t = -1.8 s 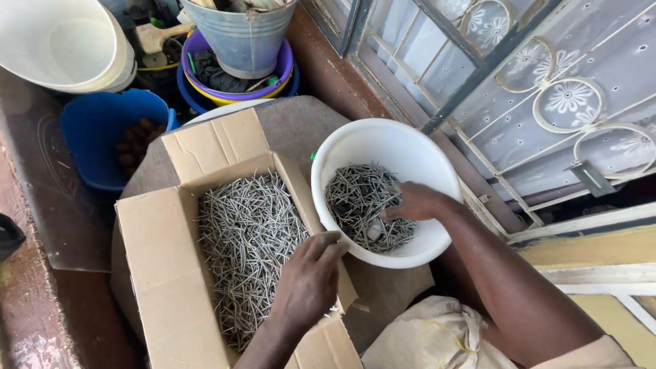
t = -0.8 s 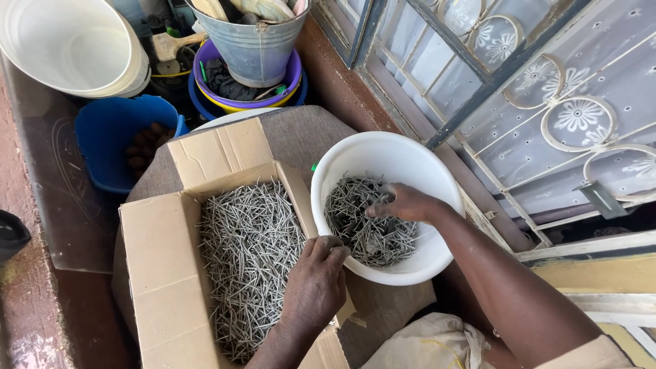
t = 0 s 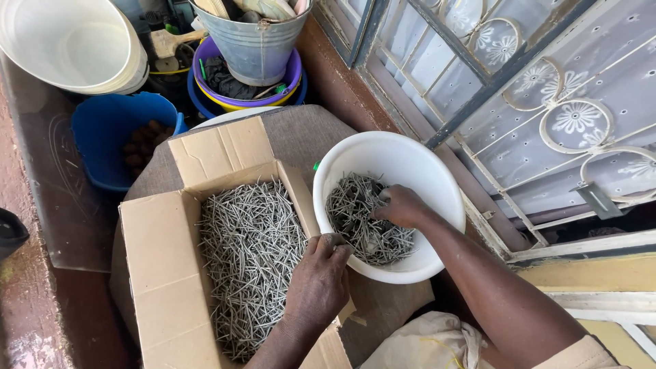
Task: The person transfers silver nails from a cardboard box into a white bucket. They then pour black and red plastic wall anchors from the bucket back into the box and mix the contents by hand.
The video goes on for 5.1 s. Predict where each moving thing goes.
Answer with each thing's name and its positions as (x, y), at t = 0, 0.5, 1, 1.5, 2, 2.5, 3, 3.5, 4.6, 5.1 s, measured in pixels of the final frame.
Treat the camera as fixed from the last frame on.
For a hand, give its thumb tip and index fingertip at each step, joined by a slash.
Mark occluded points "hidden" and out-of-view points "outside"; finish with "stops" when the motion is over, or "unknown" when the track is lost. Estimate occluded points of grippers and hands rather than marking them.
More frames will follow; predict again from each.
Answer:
handful of silver nails: hidden hidden (388, 199) (413, 196) (410, 200) (408, 198) (298, 236) hidden hidden hidden
left hand: (344, 258)/(350, 250) (345, 258)/(349, 249) (344, 259)/(349, 247) (343, 259)/(350, 249) (336, 257)/(350, 245) (342, 203)/(350, 189) (205, 257)/(212, 243) (224, 260)/(229, 244) (343, 208)/(348, 188) (346, 210)/(353, 191)
right hand: (370, 215)/(381, 200) (343, 204)/(371, 194) (384, 204)/(384, 181) (410, 199)/(401, 185) (410, 205)/(391, 190) (402, 202)/(388, 185) (287, 238)/(281, 220) (367, 184)/(361, 174) (397, 178)/(395, 175) (375, 224)/(390, 207)

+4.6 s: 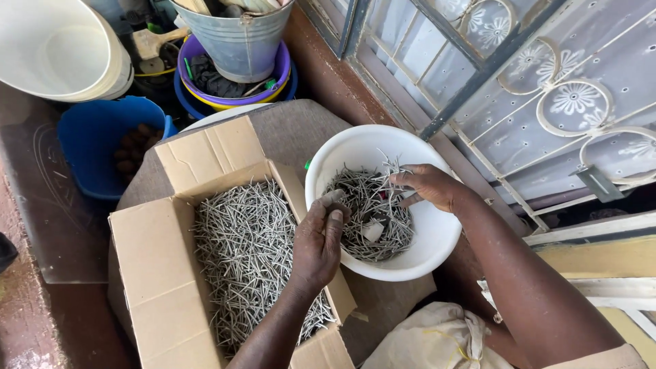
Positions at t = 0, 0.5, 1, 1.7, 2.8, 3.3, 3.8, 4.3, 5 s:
handful of silver nails: hidden hidden hidden hidden (404, 202) (419, 193) (277, 247) hidden hidden
left hand: (337, 212)/(341, 190) (339, 213)/(347, 193) (342, 215)/(356, 197) (346, 219)/(358, 205) (338, 219)/(353, 204) (284, 225)/(295, 204) (243, 297)/(238, 270) (236, 275)/(231, 249) (236, 231)/(213, 209)
right hand: (392, 175)/(390, 171) (371, 224)/(387, 204) (362, 254)/(386, 207) (359, 248)/(384, 205) (402, 211)/(414, 184) (404, 193)/(403, 181) (271, 250)/(265, 237) (245, 206)/(243, 193) (278, 262)/(275, 250)

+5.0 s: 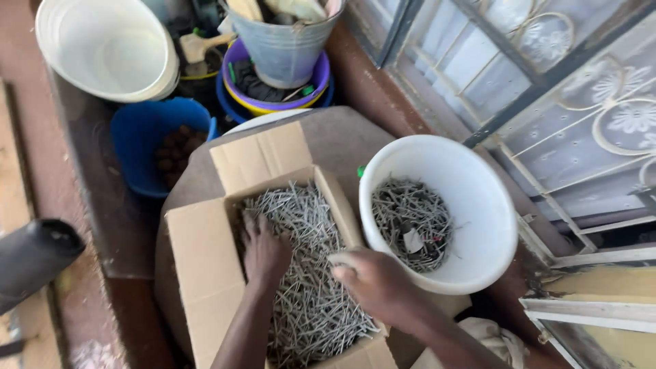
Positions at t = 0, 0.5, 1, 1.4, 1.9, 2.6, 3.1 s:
small white plastic piece: (413, 241) (413, 241) (413, 241) (413, 241) (413, 241) (434, 195) (399, 162)
left hand: (282, 233)/(259, 211) (389, 233)/(353, 202) (379, 232)/(352, 202) stops
right hand: (337, 268)/(329, 255) (378, 199)/(391, 176) (429, 225)/(426, 220) (382, 207)/(387, 196) (448, 213)/(451, 214) (440, 205)/(434, 182) (411, 168)/(399, 153)

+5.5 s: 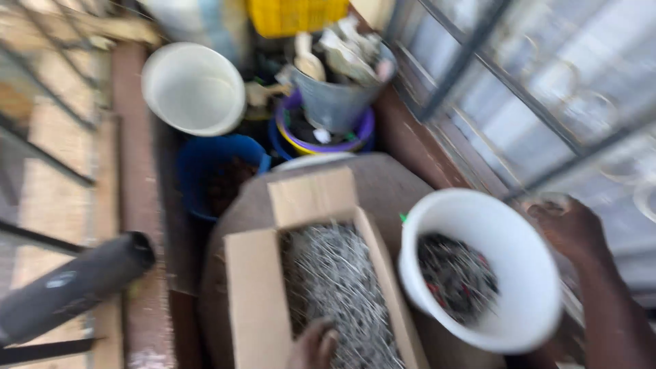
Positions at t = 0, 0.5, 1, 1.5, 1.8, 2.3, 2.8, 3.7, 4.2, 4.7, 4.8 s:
white bucket with green handle: (480, 271) (464, 269) (437, 278) (444, 296) (431, 298) (405, 298) (392, 302) (387, 305) (387, 305) (397, 297) (410, 296)
pile of black and red wall anchors: (455, 277) (446, 280) (444, 269) (428, 289) (384, 298) (347, 300) (342, 302) (337, 307) (342, 310) (339, 298) (344, 294)
left hand: (336, 335)/(336, 321) (378, 344)/(383, 336) (375, 316)/(354, 299) (354, 314)/(377, 296) (333, 312)/(369, 292) (356, 311)/(365, 313) (362, 330)/(327, 320) (355, 347)/(328, 340) (378, 365)/(352, 353) (393, 358)/(373, 339) (400, 356)/(379, 338)
right hand: (519, 206)/(540, 211) (522, 274)/(523, 258) (496, 277)/(510, 278) (459, 327)/(482, 322) (421, 353)/(437, 331) (395, 357)/(411, 340) (387, 366)/(411, 349) outside/(391, 356) outside outside outside

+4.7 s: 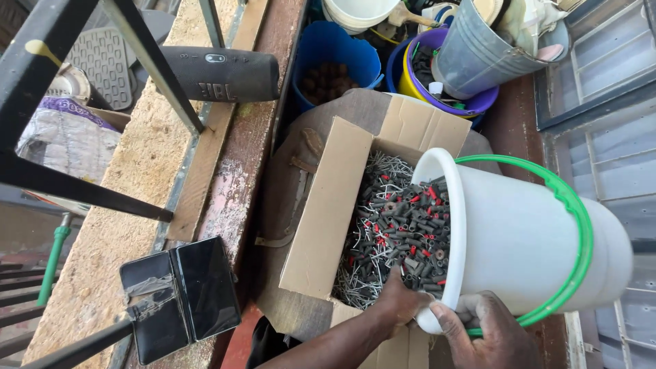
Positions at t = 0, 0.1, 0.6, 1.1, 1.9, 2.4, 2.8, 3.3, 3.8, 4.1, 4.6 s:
white bucket with green handle: (510, 241) (526, 247) (520, 246) (525, 258) (557, 257) (561, 258) (573, 261) stops
pile of black and red wall anchors: (408, 228) (415, 228) (425, 230) (433, 234) (399, 206) (399, 206) (399, 206) (399, 206) (402, 205) (400, 205) (401, 211)
left hand: (434, 298)/(419, 276) (442, 300)/(424, 279) (427, 281)/(420, 274) (400, 264)/(391, 260) (393, 235)/(396, 230) (396, 227)/(376, 194) (379, 231)/(346, 227) (390, 228)/(357, 231) (399, 222)/(366, 237) (399, 218)/(368, 234) (397, 218)/(365, 222)
right hand: (439, 310)/(456, 314) (444, 315)/(458, 315) (533, 310)/(551, 318) (540, 306)/(564, 338) (618, 310)/(609, 292) (622, 316)/(602, 319) (437, 257)/(441, 250) (421, 243)/(425, 242) (421, 241)/(431, 245) (410, 239)/(423, 248) (419, 244)/(418, 238)

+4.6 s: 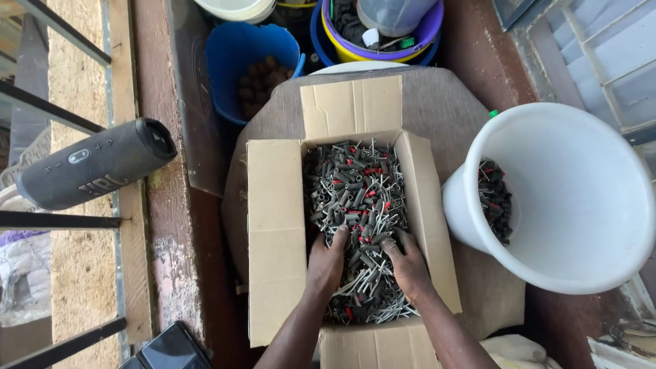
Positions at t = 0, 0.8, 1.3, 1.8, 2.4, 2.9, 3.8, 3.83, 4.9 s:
pile of black and red wall anchors: (355, 207) (355, 209) (356, 204) (354, 197) (364, 214) (358, 225) (359, 212) (357, 212) (358, 203)
left hand: (342, 225)/(324, 233) (333, 243)/(339, 235) (344, 216)/(315, 220) (355, 208)/(326, 213) (347, 209)/(339, 213) (348, 227)/(340, 211) (346, 195)/(318, 198) (350, 195)/(321, 199) (341, 182)/(321, 195)
right hand: (384, 237)/(389, 224) (385, 256)/(378, 231) (369, 166)/(396, 162) (348, 172)/(379, 163) (371, 192)/(379, 177) (368, 220)/(361, 190) (351, 151)/(377, 153) (351, 152)/(377, 153) (354, 147)/(365, 162)

